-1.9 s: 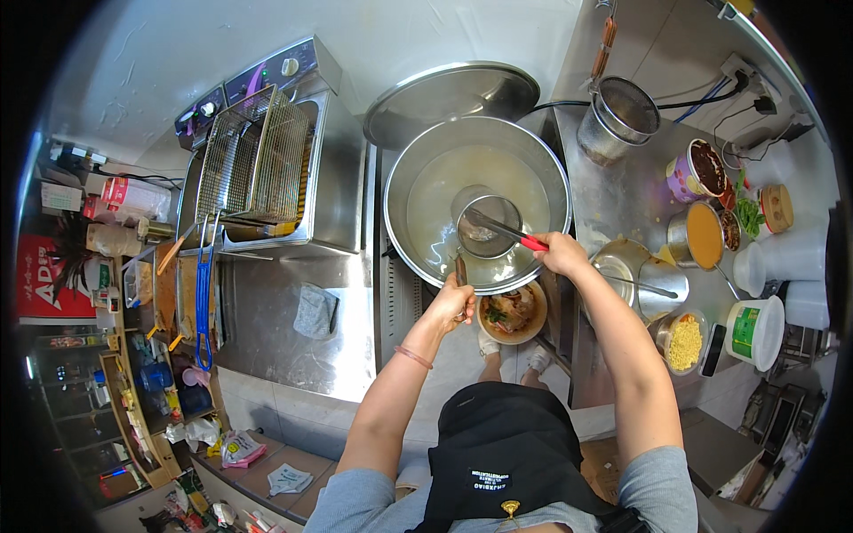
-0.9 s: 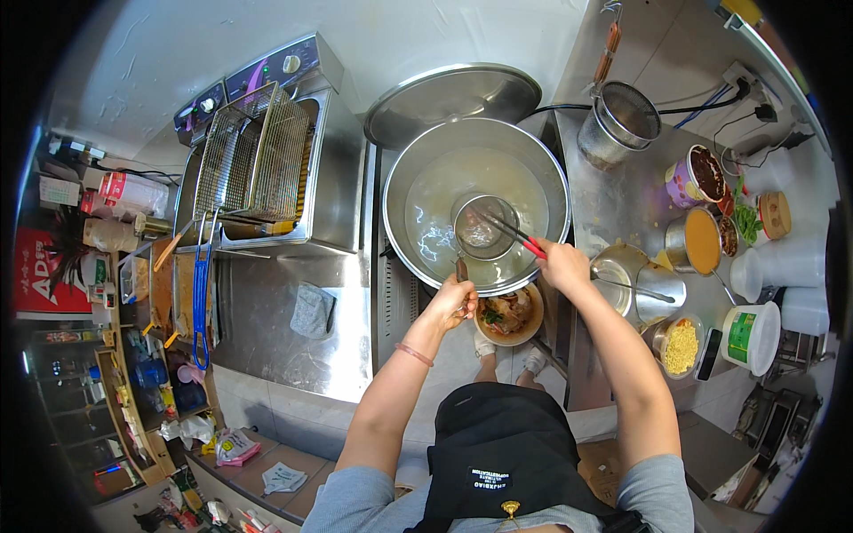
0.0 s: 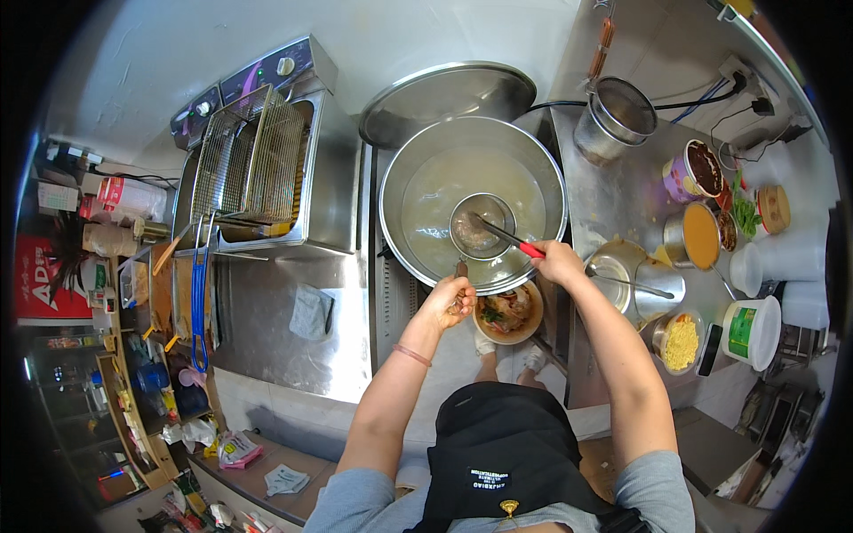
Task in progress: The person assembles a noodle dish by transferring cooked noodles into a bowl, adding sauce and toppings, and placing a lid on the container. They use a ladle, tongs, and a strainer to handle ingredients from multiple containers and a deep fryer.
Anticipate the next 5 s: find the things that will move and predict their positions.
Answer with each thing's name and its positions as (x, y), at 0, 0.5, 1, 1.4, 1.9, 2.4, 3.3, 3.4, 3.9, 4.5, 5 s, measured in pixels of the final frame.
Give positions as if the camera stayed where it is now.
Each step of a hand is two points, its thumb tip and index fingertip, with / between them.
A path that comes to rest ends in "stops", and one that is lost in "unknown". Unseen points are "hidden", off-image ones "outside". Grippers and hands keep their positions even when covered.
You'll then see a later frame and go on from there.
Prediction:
red-handled metal tongs: (510, 239) (513, 233) (508, 245) (535, 227) (567, 239) (554, 246) (496, 240) (488, 239) (477, 247) (514, 248) (514, 248)
left hand: (469, 283)/(466, 281) (469, 281)/(464, 286) (457, 278)/(454, 280) (464, 281)/(460, 284) (472, 286)/(469, 290) (441, 304)/(462, 308) (448, 289)/(456, 285) (454, 293)/(460, 289) (508, 291)/(511, 288) (515, 295)/(512, 291) (549, 368)/(542, 349)
right hand: (534, 260)/(531, 245) (543, 262)/(541, 241) (546, 282)/(544, 255) (568, 286)/(577, 253) (590, 302)/(602, 271) (581, 311)/(593, 279) (536, 271)/(540, 248) (529, 263)/(535, 244) (526, 260)/(529, 233) (800, 207)/(810, 196) (801, 139)/(807, 130)

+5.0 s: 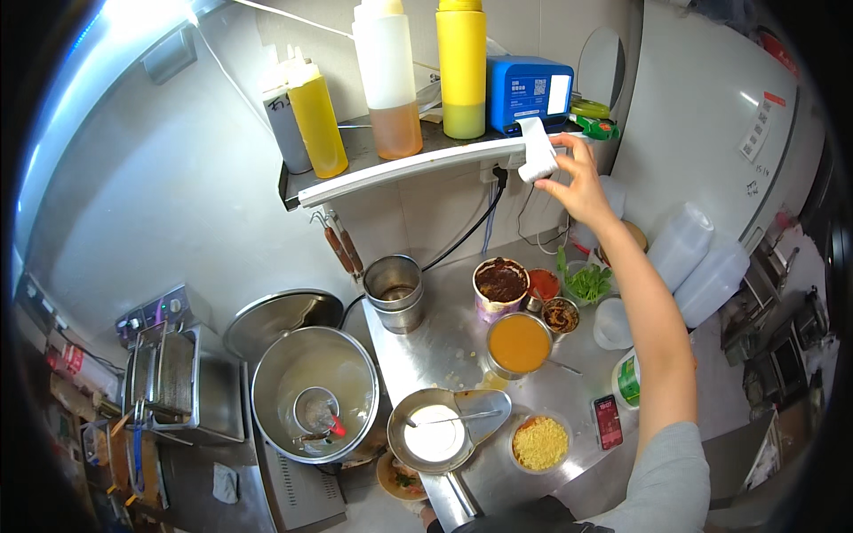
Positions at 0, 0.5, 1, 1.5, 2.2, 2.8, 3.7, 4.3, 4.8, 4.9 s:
long paper receipt: (536, 151) (573, 151) (622, 142) (622, 142) (622, 142) (559, 185) (520, 222) (410, 434) (394, 391) (392, 377)
left hand: (417, 506)/(410, 493) outside/(418, 524) (409, 476)/(394, 453) (515, 128)/(474, 100) (532, 127)/(484, 101) (474, 401)/(446, 347) outside (426, 489)/(392, 453) (424, 470)/(409, 449) (424, 463)/(414, 444)
right hand: (540, 181)/(544, 162) (553, 172)/(551, 162) (653, 104)/(620, 93) (563, 74)/(553, 85) (579, 88)/(573, 97) (542, 224)/(531, 221) (490, 263)/(487, 263) (397, 374)/(368, 350) (373, 288)/(360, 284) (370, 272)/(358, 270)

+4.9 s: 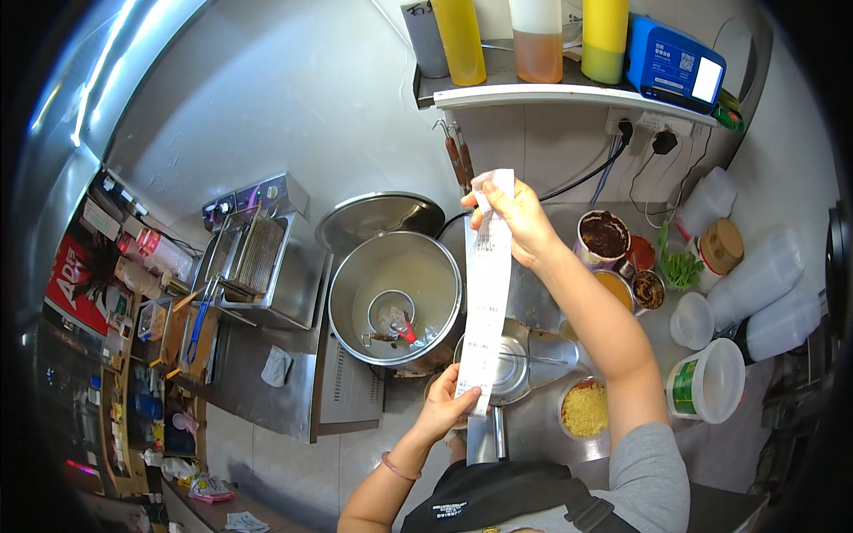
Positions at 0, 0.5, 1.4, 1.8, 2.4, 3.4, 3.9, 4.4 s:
long paper receipt: (486, 289) (493, 230) (491, 231) (492, 233) (500, 216) (492, 131) stops
torn-off receipt piece: hidden hidden hidden hidden hidden (580, 190) (558, 129) (565, 116)
left hand: (480, 388)/(477, 367) (487, 350)/(488, 333) (482, 359)/(487, 340) (486, 358)/(491, 340) (483, 340)/(476, 317) (505, 209)/(512, 195) (460, 350)/(489, 332) (315, 337)/(317, 322)
right hand: (487, 183)/(474, 180) (487, 116)/(477, 123) (492, 110)/(475, 116) (521, 171)/(486, 178) (508, 256)/(494, 247) (582, 178)/(578, 186) (567, 109)/(558, 114) (567, 175)/(573, 163)

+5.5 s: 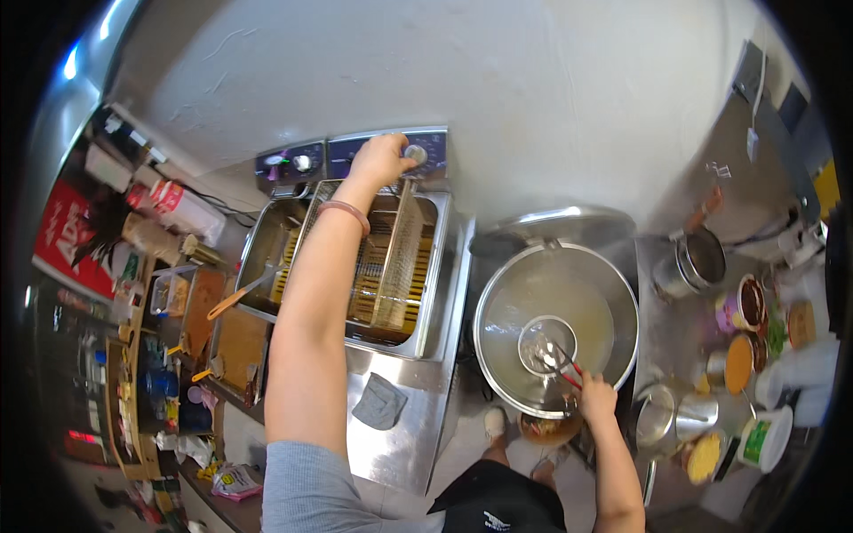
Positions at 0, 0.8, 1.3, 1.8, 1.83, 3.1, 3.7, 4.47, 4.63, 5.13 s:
red-handled metal tongs: (564, 366) (567, 366) (588, 349) (565, 387) (560, 393) hidden hidden hidden hidden hidden
steel fridge door: hidden hidden hidden hidden hidden (333, 379) (333, 379) (333, 379) (328, 385) (354, 473)
left hand: (405, 162)/(397, 145) (312, 155)/(295, 147) (295, 161)/(293, 151) (259, 530)/(264, 528) outside outside (268, 517)/(259, 516) (227, 418)/(223, 410) (227, 385)/(225, 376) (243, 476)/(245, 480)
right hand: (575, 391)/(585, 373) (599, 412)/(609, 389) (604, 383)/(613, 359) (587, 376)/(588, 375) (578, 387)/(581, 388) outside (255, 501)/(258, 498) (244, 412)/(254, 412) (240, 423)/(243, 419) (300, 376)/(306, 370)

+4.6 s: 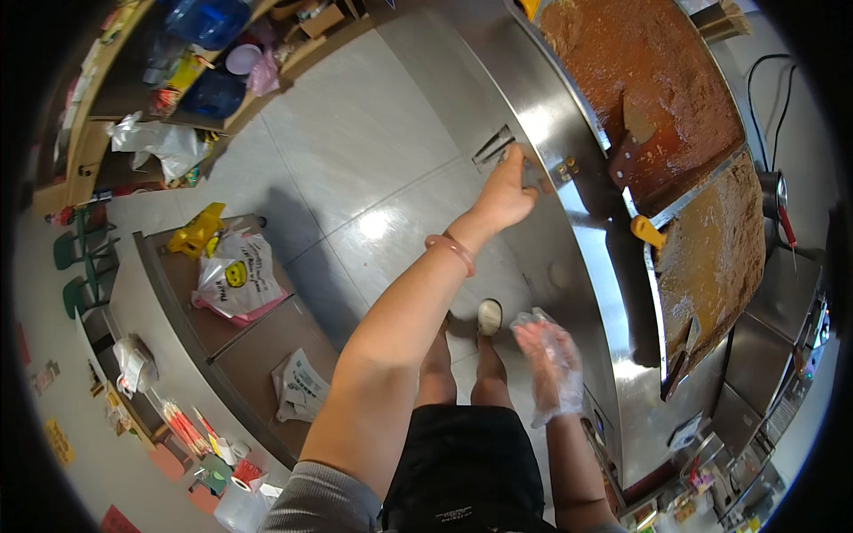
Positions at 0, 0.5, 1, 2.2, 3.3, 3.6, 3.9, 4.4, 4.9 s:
steel fridge door: (530, 240) (464, 359) (465, 374) (463, 363) (458, 345) (455, 344) (453, 338) (451, 334) (450, 326)
left hand: (529, 188)/(529, 159) (364, 372)/(339, 356) (344, 394)/(323, 380) (332, 363)/(320, 352) (329, 352)/(322, 342) (331, 353)/(324, 341) (333, 353)/(326, 340) (337, 360)/(331, 344) (344, 369)/(339, 351)
right hand: (549, 340)/(547, 324) (561, 234)/(565, 229) (570, 205)/(567, 187) (577, 176)/(585, 182) (573, 172)/(593, 183) (571, 189)/(592, 197) (541, 196)/(565, 182) (568, 188)/(559, 183) (547, 203)/(555, 195)

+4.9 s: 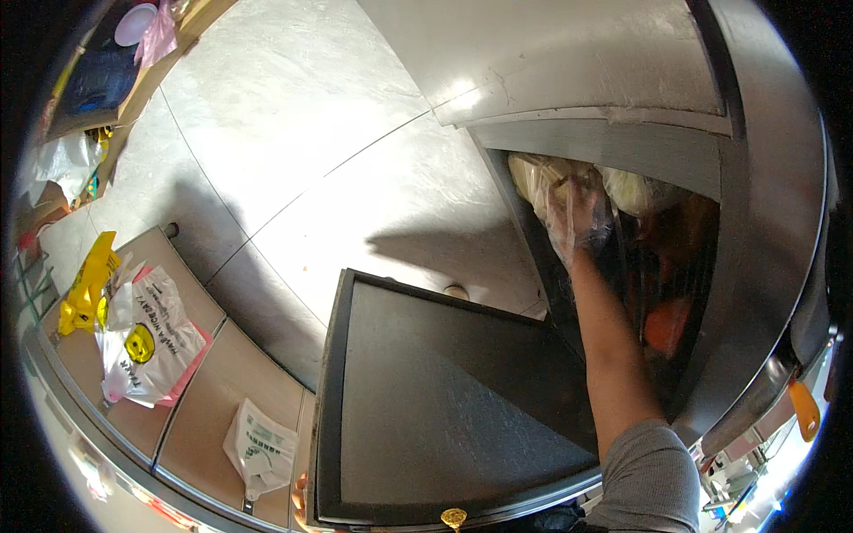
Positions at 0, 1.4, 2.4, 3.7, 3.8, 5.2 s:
wire fry basket with blue handle: hidden hidden (782, 450) (784, 440) (784, 440) (768, 406)
steel fridge door: (446, 400) (460, 442) (503, 429) (532, 447) stops
clear plastic bag of tofu: (553, 187) (541, 174) hidden hidden hidden hidden
handful of white tofu cubes: hidden (559, 245) (772, 469) (777, 445) (777, 444) (765, 410)
left hand: (321, 509)/(303, 479) (326, 506)/(300, 473) (438, 481)/(428, 453) (739, 494)/(737, 489) (739, 494)/(737, 489) (655, 464)/(665, 448)
right hand: (558, 187)/(565, 174) (567, 232)/(566, 225) (781, 464)/(784, 458) (787, 453)/(791, 426) (787, 454)/(791, 426) (770, 415)/(768, 405)

